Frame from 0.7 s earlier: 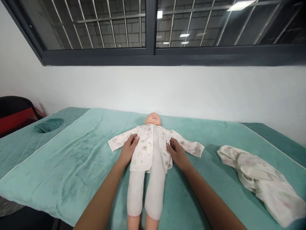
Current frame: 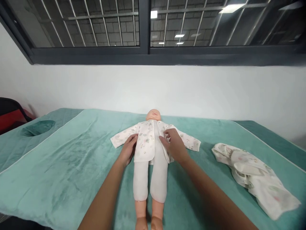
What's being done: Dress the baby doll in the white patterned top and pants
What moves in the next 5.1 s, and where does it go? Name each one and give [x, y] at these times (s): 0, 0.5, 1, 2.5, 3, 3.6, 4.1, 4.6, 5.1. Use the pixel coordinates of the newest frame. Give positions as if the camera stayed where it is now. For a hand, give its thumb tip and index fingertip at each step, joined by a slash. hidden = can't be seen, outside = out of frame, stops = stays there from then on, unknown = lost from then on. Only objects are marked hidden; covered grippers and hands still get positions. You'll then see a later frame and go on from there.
white patterned baby top: [153, 140] [153, 140] [152, 140] [158, 151] stops
white patterned baby pants: [255, 176] [255, 176] [255, 176] [161, 159] [148, 162] [133, 170] [143, 186] [144, 182] [159, 201]
left hand: [139, 136]/[141, 135] [137, 137]/[140, 134] [137, 138]/[140, 135] [159, 168]/[161, 145] [138, 135]/[151, 133] [129, 113]/[136, 113] [151, 150]/[152, 141] [149, 141]/[145, 138] [153, 158]/[159, 154]
right hand: [162, 137]/[164, 135] [154, 117]/[155, 123] [161, 152]/[164, 155] [128, 108]/[127, 103] [198, 84]/[187, 86] [162, 154]/[157, 151] [148, 145]/[158, 137] [154, 173]/[143, 160] [166, 163]/[151, 154]

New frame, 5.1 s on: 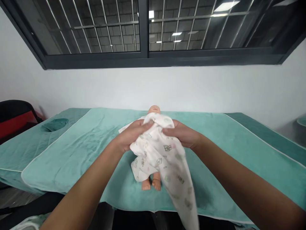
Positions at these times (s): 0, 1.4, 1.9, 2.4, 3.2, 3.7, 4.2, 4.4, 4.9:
white patterned baby pants: [161, 155] [156, 156] [156, 190] [143, 194] [160, 182] [158, 167] [159, 161] [158, 163] [155, 165]
left hand: [157, 126]/[160, 128] [155, 127]/[159, 125] [162, 184]/[168, 179] [148, 177]/[153, 173] [167, 180]/[175, 169] [162, 149]/[161, 148] [160, 135]/[158, 135] [156, 143]/[154, 142] [148, 150]/[146, 143]
right hand: [164, 128]/[155, 128] [156, 145]/[147, 142] unknown

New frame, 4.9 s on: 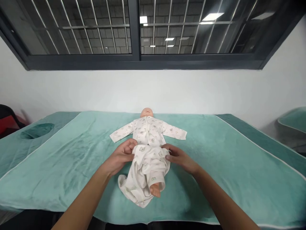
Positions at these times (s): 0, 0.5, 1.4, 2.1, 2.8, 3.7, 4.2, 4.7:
white patterned baby pants: [145, 172] [144, 170] [140, 171] [143, 176] [143, 182] [143, 194] [143, 187] [141, 179]
left hand: [138, 156]/[137, 148] [147, 157]/[144, 156] [144, 142]/[141, 146] [139, 147]/[142, 148] [136, 168]/[136, 163] [133, 196]/[129, 188] [131, 174]/[130, 171] [136, 151]/[135, 144]
right hand: [166, 155]/[162, 152] [146, 150]/[149, 149] [136, 166]/[143, 168] [140, 163]/[137, 160] [141, 170]/[142, 171] [137, 180]/[138, 174] [137, 173]/[138, 169] [137, 165]/[139, 162]

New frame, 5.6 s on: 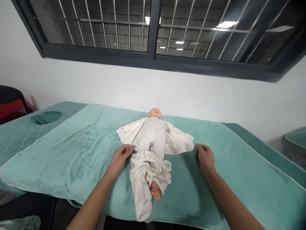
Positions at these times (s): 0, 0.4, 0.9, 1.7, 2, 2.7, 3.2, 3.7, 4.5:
white patterned baby pants: [148, 176] [147, 178] [149, 175] [150, 172] [150, 168] [152, 160] [153, 155] [153, 157] [156, 156]
left hand: [133, 149]/[133, 148] [138, 163]/[136, 163] [144, 148]/[147, 145] [140, 146]/[137, 148] [146, 141]/[141, 142] [146, 129]/[145, 126] [146, 123]/[146, 124] unknown
right hand: [196, 142]/[196, 145] [159, 162]/[159, 165] [158, 152]/[157, 157] [166, 151]/[170, 153] [167, 144]/[163, 134] [165, 130]/[166, 129] [164, 128]/[166, 130] [167, 134]/[167, 136] [167, 135]/[167, 136]

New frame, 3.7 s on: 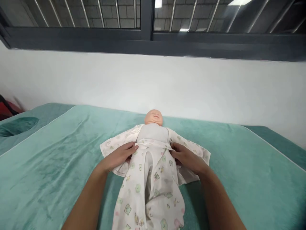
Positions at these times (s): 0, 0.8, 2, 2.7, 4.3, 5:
white patterned baby pants: [150, 188] [153, 191] [151, 191] [152, 182] [152, 185] [154, 187]
right hand: [170, 152]/[171, 154] [171, 156]/[171, 156] [170, 148]/[169, 144] [164, 134]/[166, 135] [168, 141]/[166, 141] [169, 146]/[174, 150]

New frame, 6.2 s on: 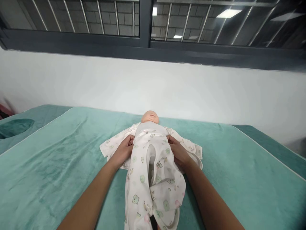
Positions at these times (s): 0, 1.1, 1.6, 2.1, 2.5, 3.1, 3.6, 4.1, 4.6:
white patterned baby pants: [153, 180] [154, 181] [157, 181] [154, 181] [153, 178] [150, 178] [150, 178] [148, 178] [148, 172]
left hand: [139, 146]/[136, 144] [143, 156]/[147, 150] [143, 159]/[147, 152] [140, 158]/[144, 152] [144, 152]/[146, 145] [145, 142]/[143, 136] [137, 141]/[136, 139] [137, 137]/[133, 140] [136, 129]/[135, 130]
right hand: [163, 144]/[165, 144] [164, 157]/[160, 155] [163, 153]/[159, 149] [164, 158]/[160, 157] [161, 151]/[157, 147] [161, 146]/[161, 145] [164, 142]/[163, 142] [159, 137]/[162, 139] [159, 127]/[160, 129]

